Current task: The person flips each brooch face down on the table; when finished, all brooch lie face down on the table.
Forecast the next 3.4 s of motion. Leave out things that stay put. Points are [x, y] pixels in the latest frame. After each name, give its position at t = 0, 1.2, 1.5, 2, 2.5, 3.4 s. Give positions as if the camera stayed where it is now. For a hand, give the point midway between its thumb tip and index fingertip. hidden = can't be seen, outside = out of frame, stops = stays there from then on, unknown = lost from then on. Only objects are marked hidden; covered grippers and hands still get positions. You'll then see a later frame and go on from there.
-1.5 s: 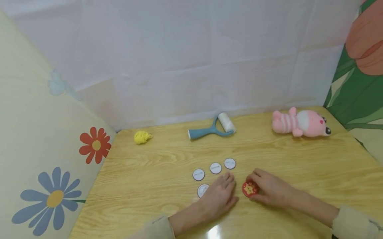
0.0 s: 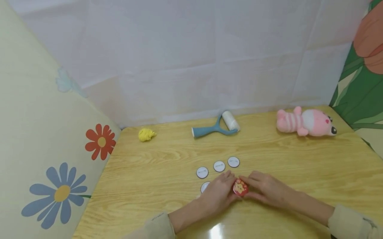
round red star brooch with white back: [240, 188] [240, 188] [242, 188] [241, 183] [243, 179] [249, 171]
left hand: [227, 185] [231, 187] [232, 187] [231, 184] [233, 179] [224, 176]
right hand: [229, 186] [229, 180] [230, 179] [230, 181] [230, 177] [238, 170]

